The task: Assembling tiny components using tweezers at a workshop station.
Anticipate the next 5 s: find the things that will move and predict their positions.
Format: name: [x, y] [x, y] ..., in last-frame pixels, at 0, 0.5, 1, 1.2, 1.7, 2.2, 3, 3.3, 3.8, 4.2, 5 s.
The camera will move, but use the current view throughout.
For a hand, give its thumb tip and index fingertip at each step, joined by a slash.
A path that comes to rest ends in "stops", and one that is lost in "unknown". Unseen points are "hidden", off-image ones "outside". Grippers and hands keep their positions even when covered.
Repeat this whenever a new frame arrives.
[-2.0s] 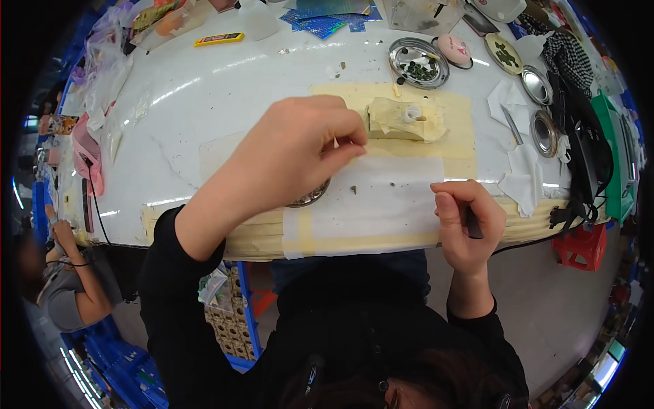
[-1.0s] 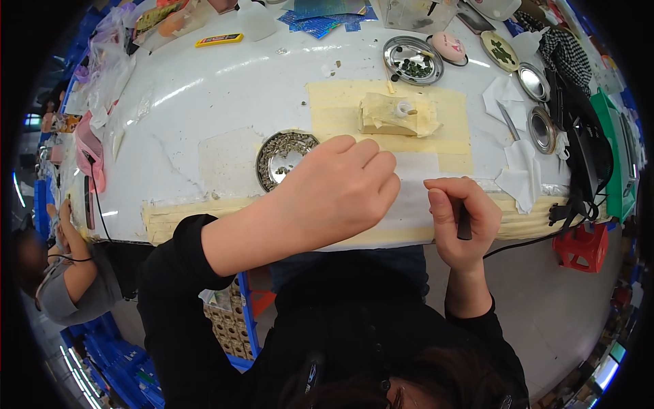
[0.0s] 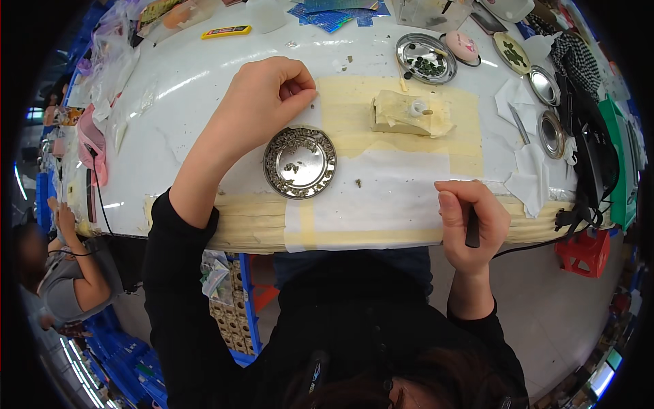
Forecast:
black tweezers: [472, 228] [479, 221] [479, 172] [479, 173] [482, 178] stops
tiny metal component: [359, 183] [359, 183] [359, 183] [359, 183] [361, 181] [397, 175] stops
left hand: [310, 93]/[305, 89] [327, 176]/[327, 169] [320, 178]/[324, 168] [322, 177]/[325, 167] [318, 175]/[325, 164] [321, 177]/[327, 168] [303, 165]/[303, 158] [285, 159]/[284, 156] [284, 166]/[285, 146] [271, 177]/[273, 159] [302, 164]/[299, 158]
right hand: [436, 192]/[442, 186] [445, 191]/[448, 188] [473, 179]/[480, 163] [485, 178]/[486, 167] [380, 190]/[376, 177] [409, 179]/[409, 174] [415, 186]/[404, 181] [410, 190]/[401, 183] [387, 198]/[386, 191] outside outside/[370, 408]

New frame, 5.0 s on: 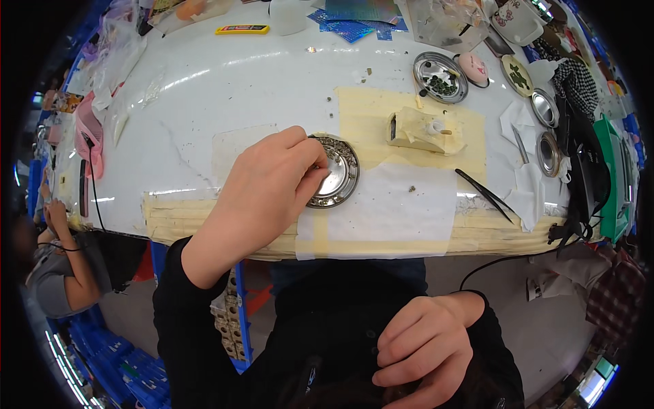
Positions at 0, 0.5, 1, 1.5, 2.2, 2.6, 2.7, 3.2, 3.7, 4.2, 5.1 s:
tiny metal component: hidden hidden hidden [382, 190] [388, 197] [389, 207] [392, 206] [390, 203] [393, 215] [393, 210] [397, 207]
left hand: [316, 172]/[314, 166] [320, 154]/[312, 150] [319, 101]/[315, 99] [372, 197]/[379, 146] [378, 208]/[383, 191] [379, 218]/[381, 203] [380, 217]/[382, 203] [373, 203]/[378, 193] [375, 215]/[382, 204] [375, 211]/[382, 199] [380, 212]/[389, 197]
right hand: outside [411, 401]/[383, 389] [402, 385]/[383, 364] [408, 206]/[416, 191] [399, 205]/[397, 190] [397, 211]/[398, 199] [398, 210]/[403, 197] [399, 212]/[401, 201] [404, 213]/[394, 209] [404, 212]/[395, 205] [407, 206]/[398, 205]

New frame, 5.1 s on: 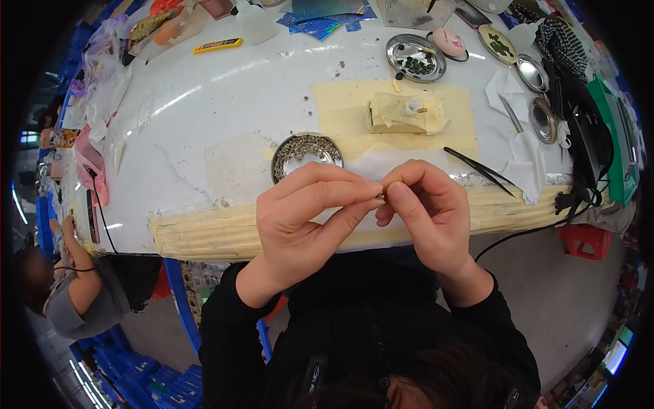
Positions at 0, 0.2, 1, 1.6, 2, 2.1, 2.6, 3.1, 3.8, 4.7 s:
tiny metal component: [382, 194] [380, 193] [399, 205] [387, 197] stops
tiny metal component: hidden hidden hidden hidden [337, 169] [352, 182] [365, 193] [373, 196] [371, 195] [370, 179]
left hand: [367, 201]/[370, 185] [361, 199]/[368, 185] [359, 210]/[360, 195] [319, 161]/[315, 155] [328, 177]/[325, 163] [338, 188]/[336, 166] [357, 200]/[352, 167] [360, 204]/[360, 174] [353, 200]/[359, 187] [357, 186]/[361, 173]
right hand: [391, 191]/[383, 192] [400, 191]/[384, 188] [404, 202]/[408, 201] [430, 177]/[432, 174] [395, 196]/[395, 187] [381, 197]/[380, 187] [374, 195]/[367, 194] [382, 192]/[377, 196] [381, 196]/[381, 193] [430, 117]/[435, 105]

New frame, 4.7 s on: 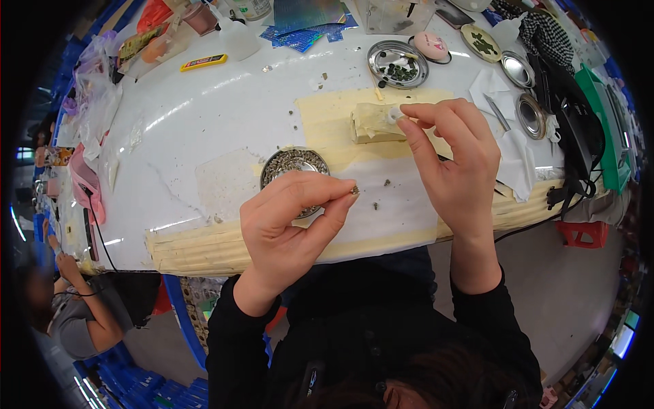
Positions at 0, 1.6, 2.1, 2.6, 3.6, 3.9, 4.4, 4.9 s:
glue applicator needle: [403, 113] hidden [433, 110] [405, 112] stops

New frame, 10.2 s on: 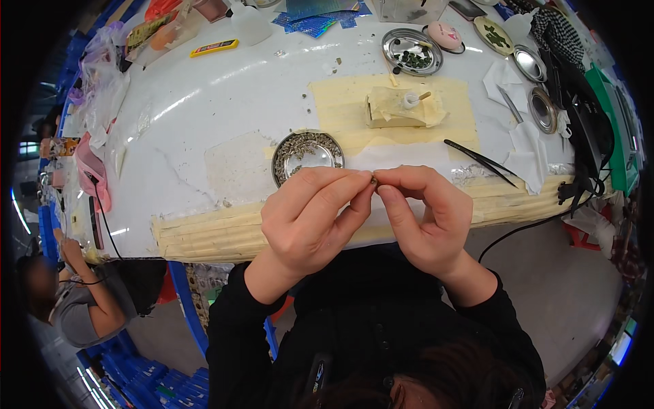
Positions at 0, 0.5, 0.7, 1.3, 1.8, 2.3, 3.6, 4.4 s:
tiny metal component: [374, 181] [376, 182] [376, 182] [376, 182] [379, 196] [375, 188] [374, 180] [373, 179]
left hand: [361, 183]/[364, 173] [364, 186]/[366, 175] [363, 187]/[365, 175] [363, 187]/[365, 175] [363, 201]/[374, 184] [362, 192]/[365, 172] [361, 187]/[362, 175] [359, 186]/[360, 174]
right hand: [382, 187]/[383, 176] [382, 185]/[384, 179] [382, 186]/[384, 180] [382, 182]/[386, 180] [391, 187]/[378, 194] [383, 187]/[384, 186] [381, 187]/[382, 175] [380, 187]/[384, 175]

